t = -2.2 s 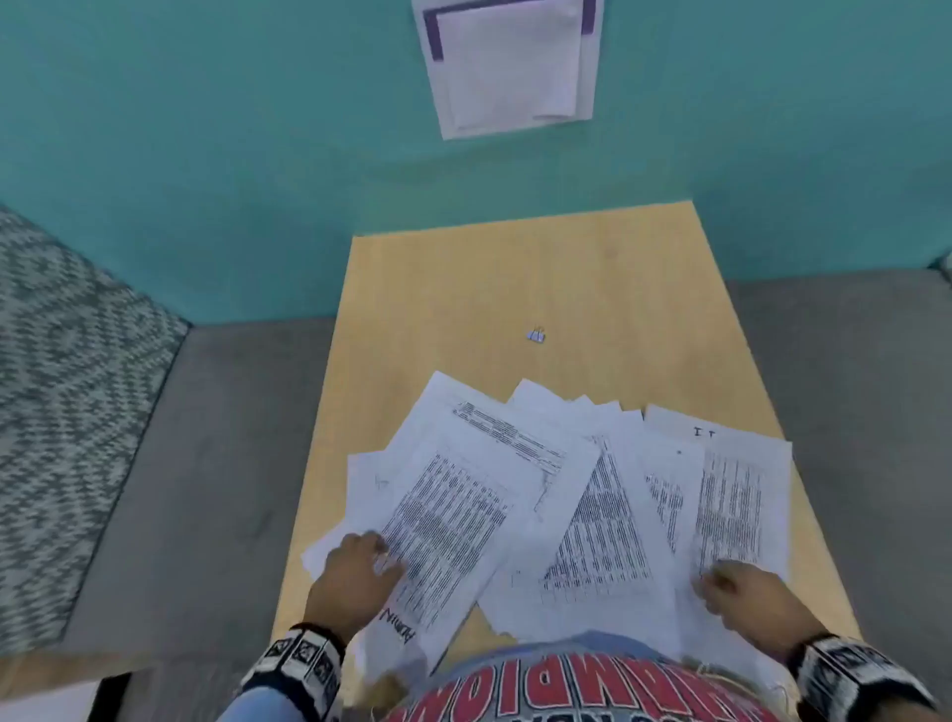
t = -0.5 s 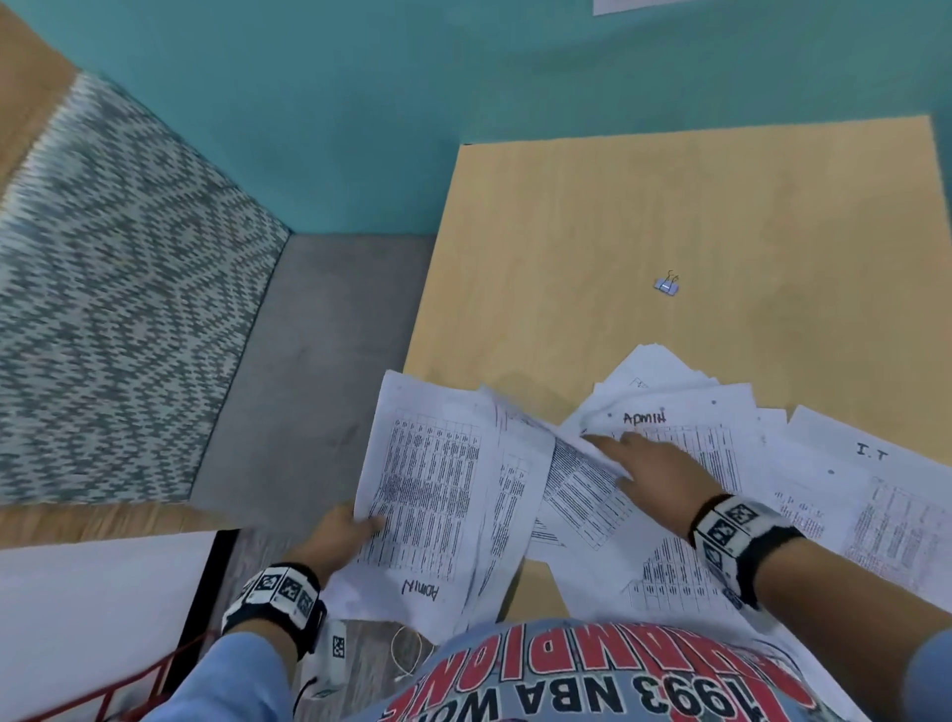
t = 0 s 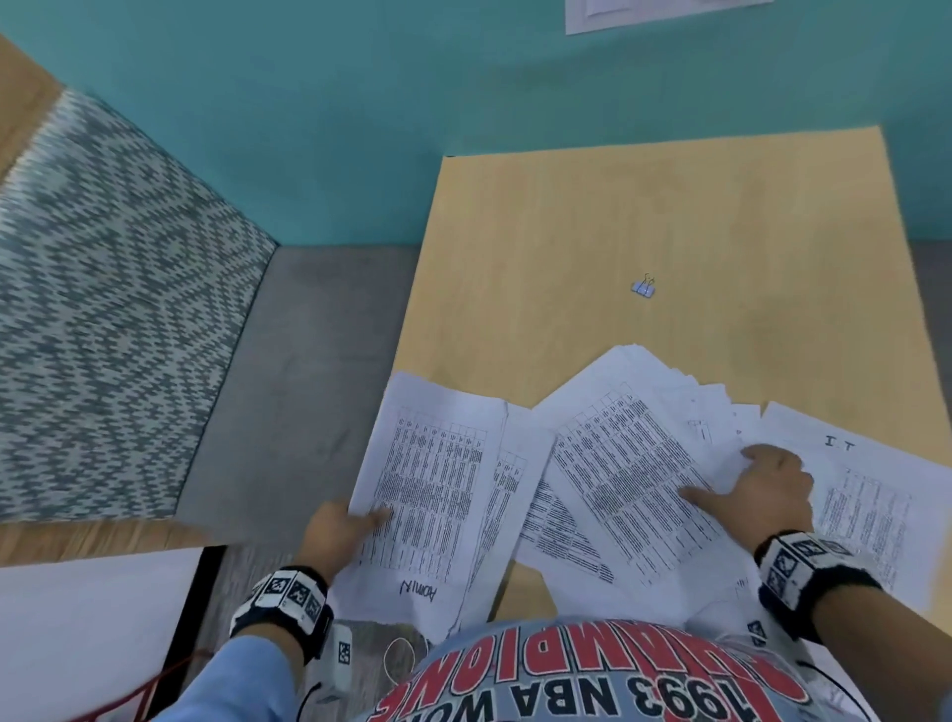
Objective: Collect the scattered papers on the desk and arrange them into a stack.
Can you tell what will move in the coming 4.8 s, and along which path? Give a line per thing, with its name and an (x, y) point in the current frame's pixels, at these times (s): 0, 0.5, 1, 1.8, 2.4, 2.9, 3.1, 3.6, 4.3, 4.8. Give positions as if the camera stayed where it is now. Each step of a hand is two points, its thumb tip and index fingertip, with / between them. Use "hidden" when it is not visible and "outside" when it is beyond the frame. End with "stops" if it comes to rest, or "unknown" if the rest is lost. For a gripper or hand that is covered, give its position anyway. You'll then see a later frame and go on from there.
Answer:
stack of printed white papers: (443, 499) (391, 484) (363, 508) (574, 452) (570, 412) (572, 418) (596, 389) (649, 402) (695, 451) (749, 463)
left hand: (392, 511)/(377, 525) (354, 511)/(346, 514) (325, 548)/(322, 544) (429, 469)/(432, 454) (438, 458)/(450, 427) (470, 466)/(491, 457) (301, 437)/(463, 397) (579, 484)/(562, 460) (595, 470)/(592, 452) (625, 436)/(636, 432)
right hand: (683, 497)/(750, 467) (685, 476)/(692, 461) (685, 418)/(680, 405) (728, 492)/(723, 471) (735, 430)/(712, 405) (722, 442)/(692, 411) (746, 437)/(723, 383) (785, 481)/(780, 446) (763, 461)/(763, 446) (860, 489)/(937, 349)

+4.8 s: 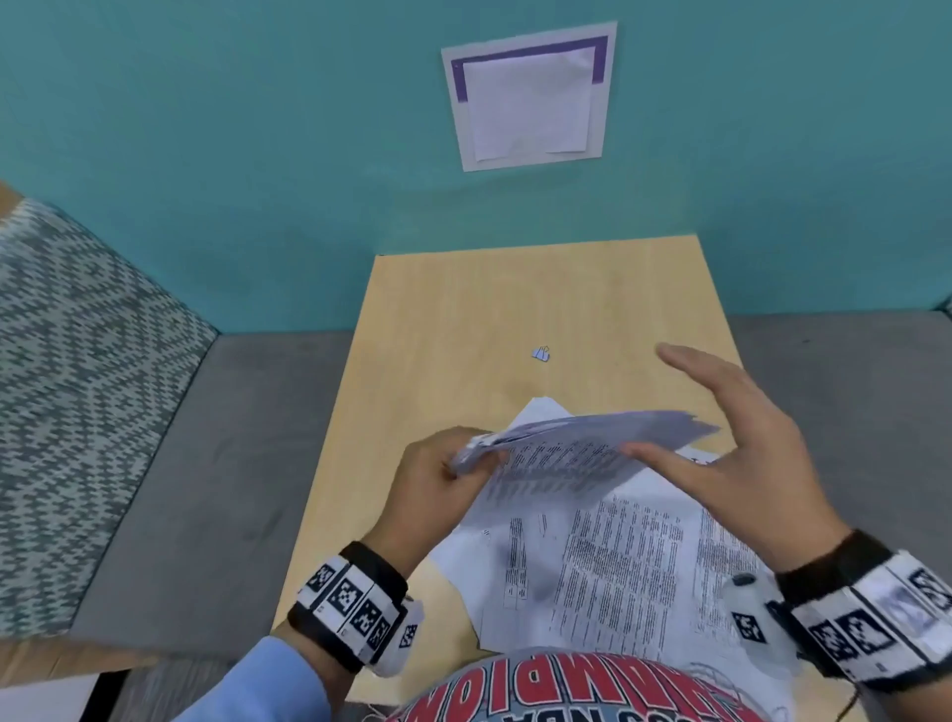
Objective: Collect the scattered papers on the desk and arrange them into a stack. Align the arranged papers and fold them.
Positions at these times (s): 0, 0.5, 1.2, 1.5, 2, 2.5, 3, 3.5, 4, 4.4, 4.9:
stack of printed white papers: (573, 454) (601, 493) (570, 472) (569, 462) (578, 465) (482, 477) (424, 518) (444, 521) (405, 538) (382, 566) (368, 558)
left hand: (500, 452)/(505, 447) (429, 523)/(439, 485) (469, 490)/(477, 486) (471, 474)/(465, 450) (528, 473)/(521, 418) (460, 450)/(432, 470) (406, 500)/(370, 520) (428, 504)/(399, 525) (385, 525)/(355, 552) (362, 549)/(328, 578) (346, 541)/(325, 565)
right hand: (623, 454)/(648, 361) (675, 439)/(670, 437) (660, 490)/(650, 478) (660, 471)/(663, 454) (647, 469)/(641, 466) (684, 478)/(723, 506) (655, 553)/(676, 568) (715, 584)/(753, 588) (705, 520)/(707, 516) (603, 572)/(664, 532) (610, 586)/(626, 560)

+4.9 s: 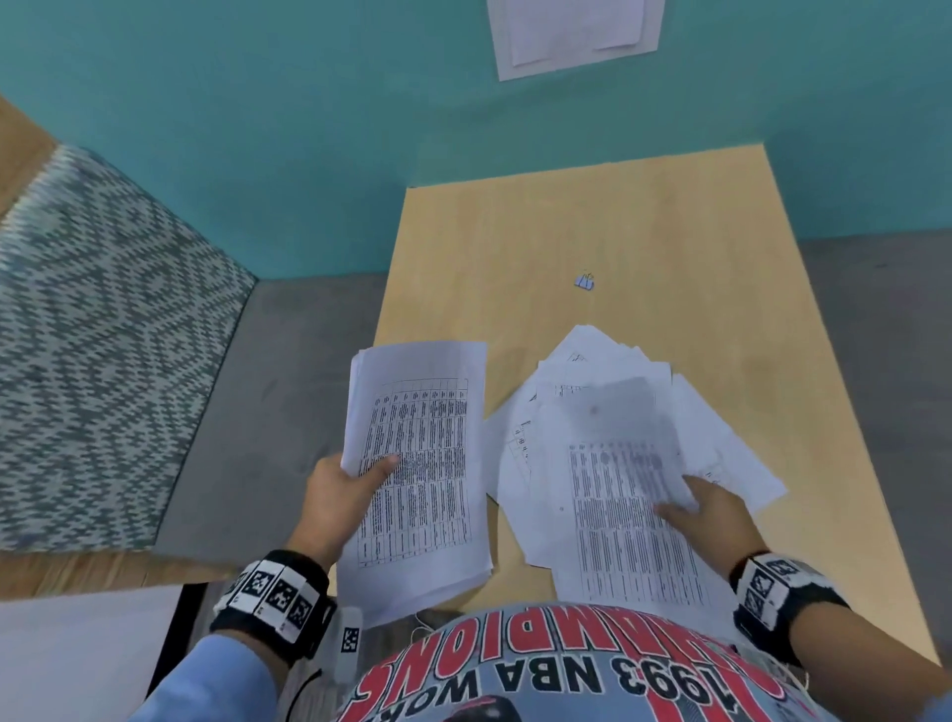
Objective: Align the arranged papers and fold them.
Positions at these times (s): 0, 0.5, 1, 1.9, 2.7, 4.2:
stack of printed white papers: (418, 473) (417, 488) (402, 497) (654, 397) (638, 385) (851, 497)
left hand: (397, 458)/(378, 479) (395, 468)/(384, 488) (382, 484)/(365, 506) (527, 364)/(527, 365) (594, 408)/(578, 381) (575, 459)/(510, 400)
right hand: (659, 507)/(675, 484) (631, 456)/(657, 450) (634, 458)/(655, 428) (783, 365)/(764, 342) (682, 403)/(695, 391) (889, 517)/(890, 504)

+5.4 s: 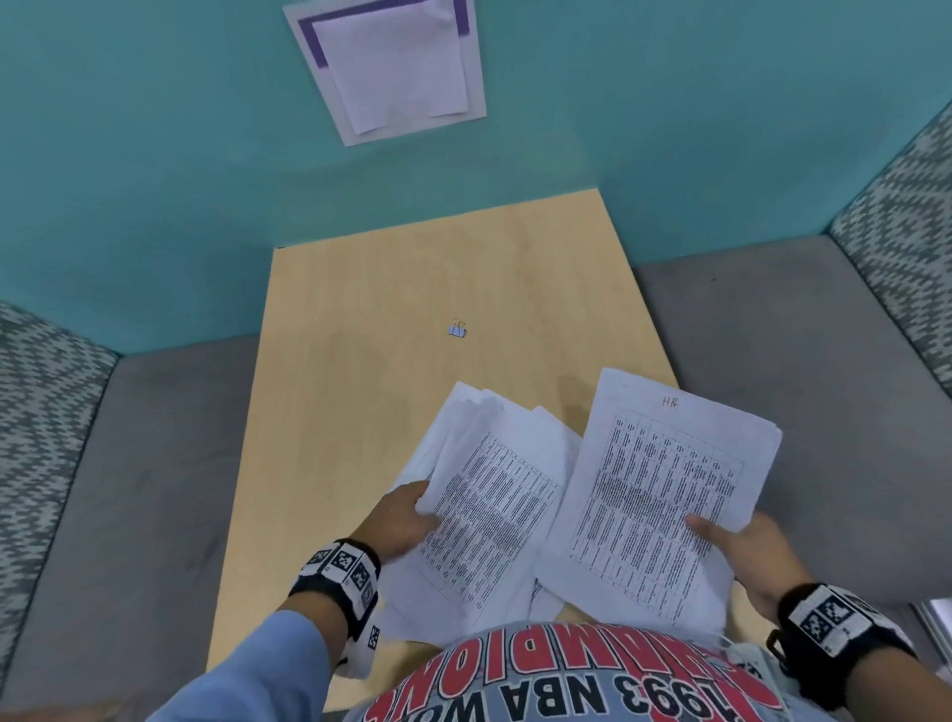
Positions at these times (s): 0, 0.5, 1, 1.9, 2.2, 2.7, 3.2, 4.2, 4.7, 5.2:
stack of printed white papers: (659, 503) (666, 510) (671, 516) (477, 421) (493, 445) (490, 451) (476, 453) (492, 444) stops
left hand: (442, 510)/(423, 475) (440, 535)/(432, 490) (452, 528)/(448, 501) (418, 438)/(419, 411) (449, 476)/(440, 454) (431, 471)/(409, 427) (440, 446)/(439, 456) (418, 486)/(409, 471) (408, 473)/(410, 464) (451, 424)/(499, 405)
right hand: (689, 522)/(690, 504) (699, 528)/(702, 510) (705, 531)/(708, 514) (561, 380)/(527, 373) (527, 461)/(525, 454) (530, 454)/(525, 436) (517, 446)/(496, 441) (571, 460)/(574, 439) (577, 459)/(570, 454) (496, 443)/(468, 446)

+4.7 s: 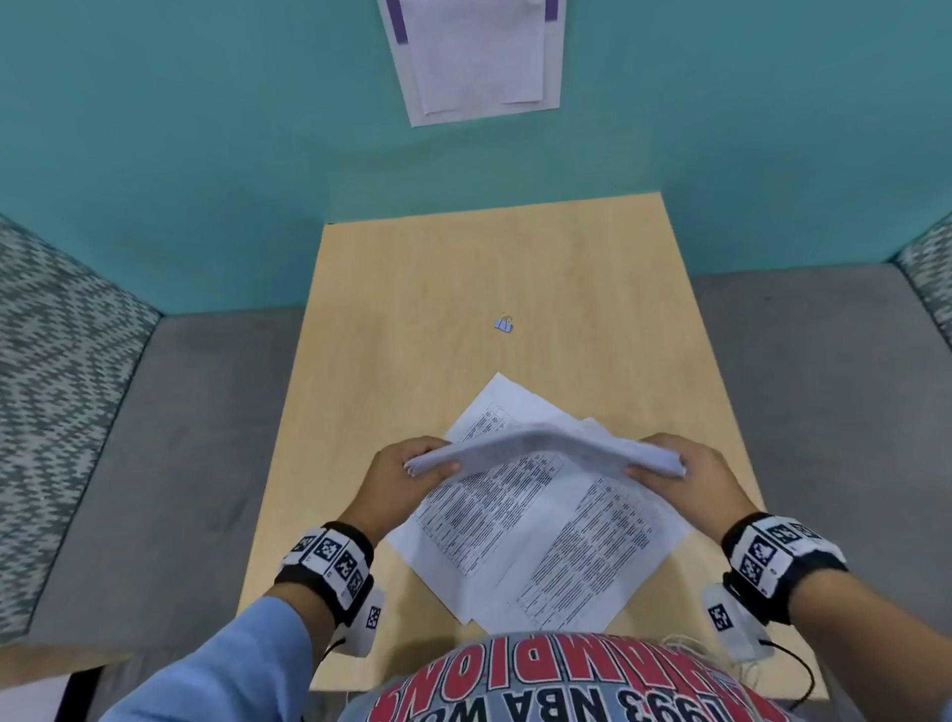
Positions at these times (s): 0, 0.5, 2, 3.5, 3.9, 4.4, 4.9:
stack of printed white papers: (544, 448) (558, 452) (352, 429) (321, 461) (371, 470) (536, 405) (533, 453)
left hand: (455, 464)/(459, 456) (532, 423)/(579, 409) (322, 436)/(318, 421) (290, 466)/(292, 457) (351, 461)/(351, 449) (473, 435)/(471, 413) (478, 459)/(472, 440)
right hand: (630, 470)/(625, 464) (560, 446)/(537, 447) (584, 536)/(641, 586) (541, 503)/(549, 490) (630, 462)/(621, 441) (605, 428)/(596, 396) (575, 464)/(577, 443)

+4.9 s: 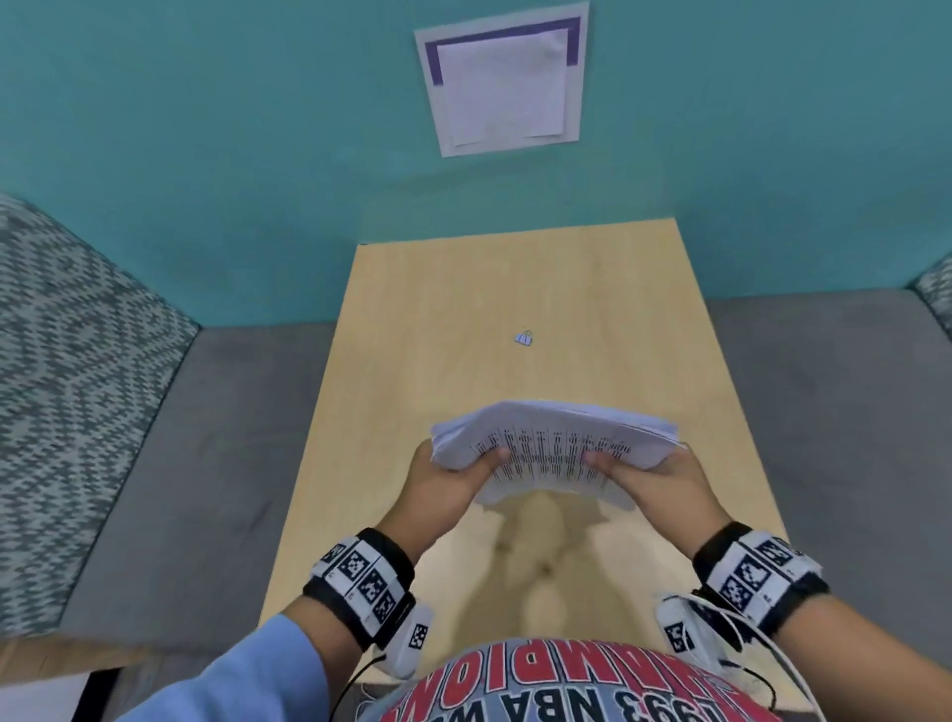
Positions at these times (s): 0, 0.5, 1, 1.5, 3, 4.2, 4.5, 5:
stack of printed white papers: (552, 447) (543, 463) (551, 472) (568, 426) (540, 483) (509, 482) (515, 480) (544, 426)
left hand: (501, 451)/(495, 433) (494, 457)/(474, 411) (509, 455)/(500, 473) (453, 415)/(466, 396) (626, 518)/(628, 447) (488, 449)/(459, 454) (521, 433)/(479, 444) (485, 431)/(486, 404)
right hand: (591, 458)/(594, 438) (585, 479)/(582, 458) (585, 484)/(585, 466) (673, 432)/(656, 396) (626, 488)/(613, 469) (543, 489)/(539, 419) (533, 451)/(563, 474) (597, 401)/(578, 389)

